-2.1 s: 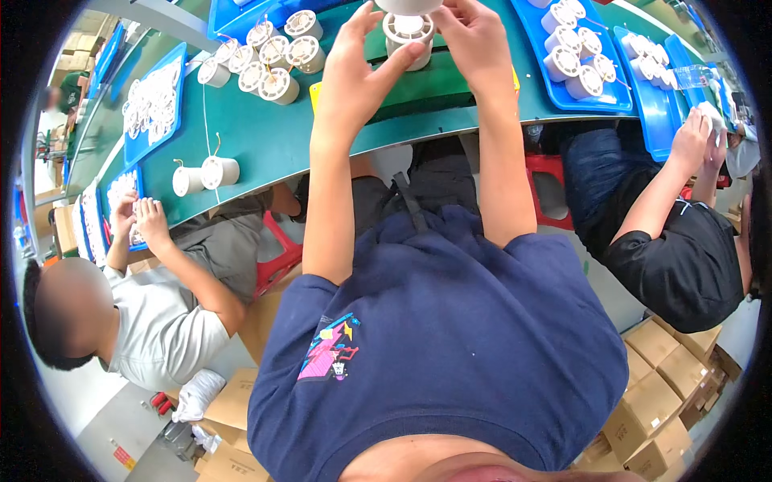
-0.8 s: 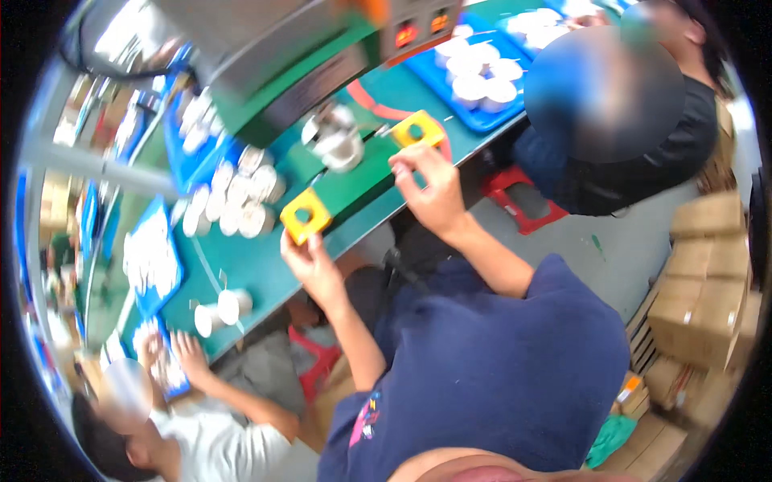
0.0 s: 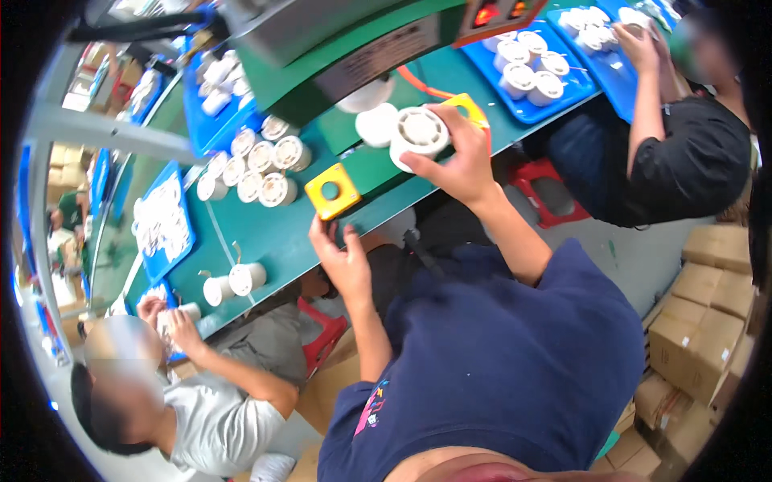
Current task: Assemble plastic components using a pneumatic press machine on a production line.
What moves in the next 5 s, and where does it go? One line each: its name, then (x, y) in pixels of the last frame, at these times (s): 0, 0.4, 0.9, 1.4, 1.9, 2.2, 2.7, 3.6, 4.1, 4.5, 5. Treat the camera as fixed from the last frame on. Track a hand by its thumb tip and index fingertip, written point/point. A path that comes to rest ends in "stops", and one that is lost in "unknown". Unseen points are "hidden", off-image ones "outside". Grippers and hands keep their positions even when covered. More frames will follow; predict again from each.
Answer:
white plastic cylinder with wire: (419, 135) (539, 89) (540, 88) (530, 92) stops
white plastic cylinder with wire: (247, 278) (247, 278) (247, 278) (246, 280) (258, 266) (276, 226) (362, 116) (373, 120) (373, 120) (373, 120) (378, 110)
left hand: (347, 227)/(320, 211) (352, 222)/(328, 210) (307, 281)/(297, 284) (268, 262)/(236, 292) (282, 251)/(242, 270) (305, 220)/(248, 224) (388, 127)/(330, 102) (357, 165)/(315, 151) (344, 205)/(332, 188) (335, 206)/(317, 194) (294, 288)/(291, 282)
right hand: (396, 161)/(420, 114) (531, 97)/(542, 94) (523, 87)/(551, 87) (561, 90)/(587, 86) (472, 105)/(473, 88) (403, 137)/(415, 118) (465, 120)/(469, 110) (464, 115)/(464, 103) (464, 124)/(463, 117) (455, 133)/(451, 124) (363, 132)/(381, 95)

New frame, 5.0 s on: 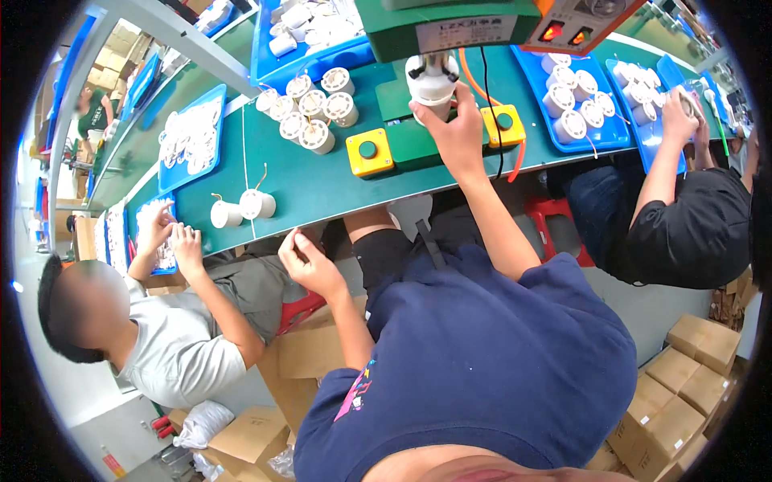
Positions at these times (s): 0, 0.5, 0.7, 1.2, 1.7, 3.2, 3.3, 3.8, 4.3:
white plastic cylinder with wire: (432, 92) (501, 130) (556, 146) (579, 124) (571, 130) (567, 125) stops
white plastic cylinder with wire: (257, 204) (257, 204) (257, 204) (257, 204) (254, 207) (424, 94) (424, 96) (428, 102) (428, 102)
left hand: (298, 236)/(296, 230) (275, 230)/(251, 234) (278, 219)/(253, 223) (279, 215)/(250, 226) (279, 199)/(244, 211) (440, 113)/(395, 71) (440, 114)/(397, 73) (372, 141)/(345, 120) (367, 148)/(354, 130)
right hand: (411, 108)/(437, 82) (476, 151)/(525, 104) (537, 150)/(566, 143) (564, 118)/(587, 121) (571, 133)/(587, 124) (498, 134)/(508, 118) (498, 135)/(508, 118) (497, 130)/(502, 121) (499, 122)/(501, 121)

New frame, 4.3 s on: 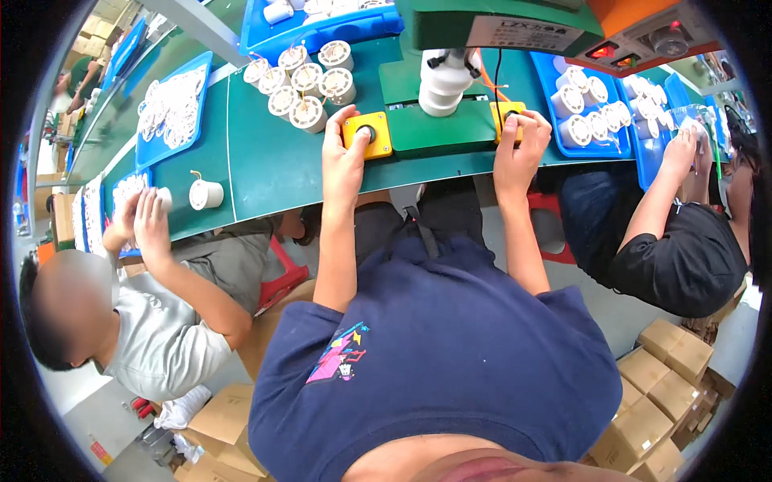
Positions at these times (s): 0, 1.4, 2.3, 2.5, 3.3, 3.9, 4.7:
white plastic cylinder with wire: (443, 89) (579, 126) stops
white plastic cylinder with wire: (308, 114) (308, 114) (302, 135) stops
white plastic cylinder with wire: hidden (241, 190) (241, 190) (241, 190) (260, 180) (422, 76) (440, 87)
left hand: (367, 128)/(354, 107) (321, 127)/(283, 115) (324, 139)/(284, 127) (330, 162)/(285, 158) (280, 180)/(234, 183) (440, 98)/(389, 53) (386, 148)/(366, 115)
right hand: (510, 119)/(512, 118) (558, 125)/(594, 131) (491, 146)/(498, 139) (276, 232)/(263, 209) (456, 143)/(456, 138) (530, 149)/(530, 144) (509, 129)/(517, 119)

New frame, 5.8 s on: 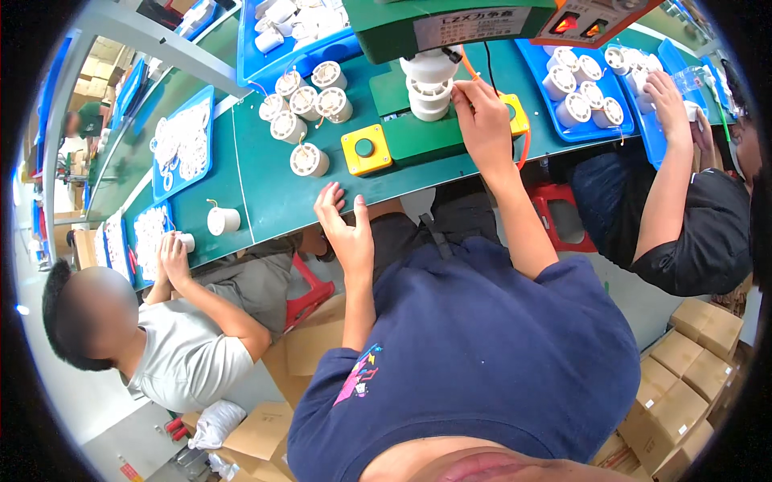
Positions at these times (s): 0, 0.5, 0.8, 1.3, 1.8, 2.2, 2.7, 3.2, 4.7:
white plastic cylinder with wire: (429, 93) (427, 89) (430, 88) (573, 110) stops
white plastic cylinder with wire: (223, 221) (223, 221) (223, 221) (223, 221) (223, 221) (223, 221) (243, 215) (316, 186) (420, 115)
left hand: (359, 197)/(336, 183) (357, 196)/(330, 182) (355, 192)/(328, 178) (353, 190)/(326, 174) (262, 225)/(242, 235) (254, 209)/(228, 233) (260, 204)/(234, 218) (345, 187)/(300, 181) (430, 136)/(395, 96)
right hand: (454, 91)/(456, 86) (414, 105)/(439, 69) (415, 107)/(446, 69) (555, 116)/(582, 118) (571, 106)/(606, 108) (586, 112)/(618, 113) (575, 114)/(597, 111) (503, 134)/(510, 123) (411, 139)/(430, 93)

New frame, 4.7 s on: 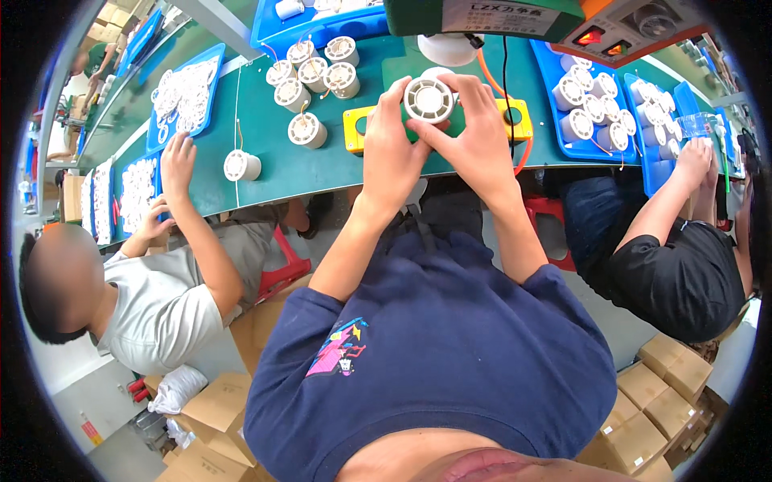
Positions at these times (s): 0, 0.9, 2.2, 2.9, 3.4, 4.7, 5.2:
white plastic cylinder with wire: (428, 101) (441, 78) (444, 80) (444, 80) (438, 80) (516, 169) (591, 139)
left hand: (433, 126)/(406, 80) (448, 98)/(428, 52) (388, 143)/(364, 119) (393, 146)/(350, 113) (444, 111)/(408, 72) (504, 206)/(511, 144) (370, 192)/(368, 189)
right hand: (414, 125)/(441, 83) (428, 89)/(457, 59) (515, 110)/(525, 102) (512, 100)/(513, 91) (457, 77)/(457, 69) (504, 172)/(518, 156) (576, 130)/(600, 138)

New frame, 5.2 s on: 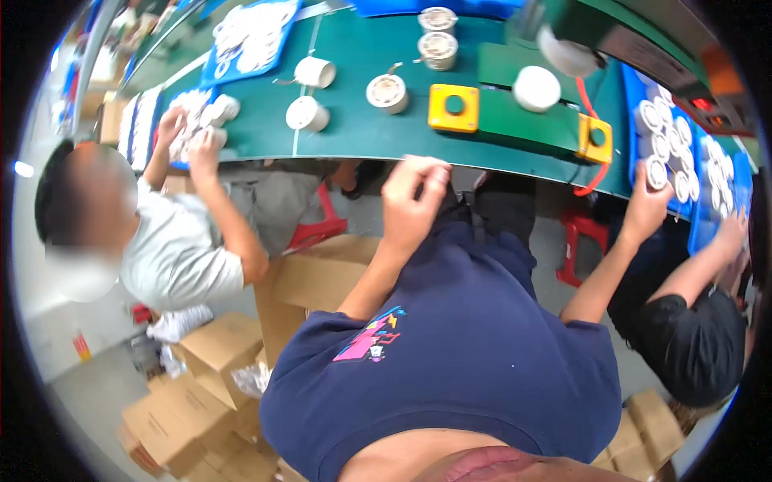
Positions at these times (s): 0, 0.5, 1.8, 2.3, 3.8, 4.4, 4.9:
white plastic cylinder with wire: (306, 114) (298, 119) (528, 93) (532, 72) (533, 82) stops
left hand: (437, 174)/(436, 170) (326, 113)/(273, 118) (523, 124)/(520, 44) (538, 92)/(525, 38) (441, 105)/(430, 83) (444, 120)/(445, 104) (432, 110)/(432, 97)
right hand: (641, 161)/(660, 175) (646, 178)/(660, 179) (512, 123)/(547, 89) (508, 91)/(548, 68) (576, 133)/(600, 127) (576, 126)/(589, 130) (581, 137)/(594, 136)

